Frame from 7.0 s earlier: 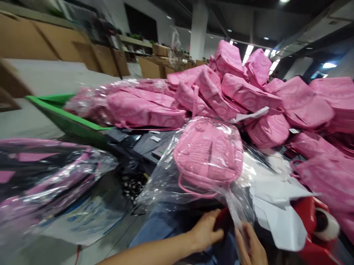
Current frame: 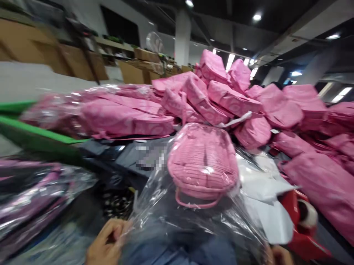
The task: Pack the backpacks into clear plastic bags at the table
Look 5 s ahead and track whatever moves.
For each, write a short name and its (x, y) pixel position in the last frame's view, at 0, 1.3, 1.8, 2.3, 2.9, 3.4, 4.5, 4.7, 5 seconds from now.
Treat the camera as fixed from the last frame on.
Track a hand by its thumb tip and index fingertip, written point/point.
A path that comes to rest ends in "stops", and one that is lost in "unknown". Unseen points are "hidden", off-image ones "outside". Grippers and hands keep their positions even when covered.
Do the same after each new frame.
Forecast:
pink backpack in clear plastic bag: (203, 166) (200, 165) (202, 167) (203, 167) (205, 166) (206, 167) (199, 163) (196, 160) (197, 160)
left hand: (134, 221)/(117, 240) (136, 204)/(129, 216) unknown

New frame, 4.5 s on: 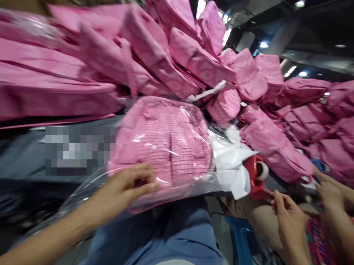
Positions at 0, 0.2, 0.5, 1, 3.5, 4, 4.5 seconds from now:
pink backpack in clear plastic bag: (161, 151) (156, 147) (158, 147) (159, 146) (171, 152) (169, 147) (163, 150)
left hand: (160, 183)/(149, 194) (158, 182)/(148, 190) (161, 183)/(150, 191) (160, 180)/(151, 186) (124, 183)/(117, 186) (123, 183)/(115, 185) (122, 182)/(114, 183)
right hand: (272, 188)/(270, 193) (277, 195)/(275, 196) (265, 181)/(265, 187) (252, 201)/(254, 212) unknown

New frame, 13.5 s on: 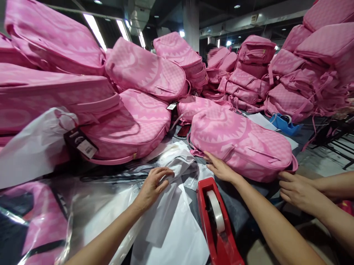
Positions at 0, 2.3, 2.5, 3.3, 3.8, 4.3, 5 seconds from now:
stack of white paper sheets: (169, 217) hidden (169, 222) (165, 223) (185, 210) (182, 208) (171, 229)
right hand: (207, 166)/(202, 154) (287, 195)/(286, 195) (277, 161)/(252, 174) (293, 151)/(276, 150) (244, 186)/(245, 195) outside outside

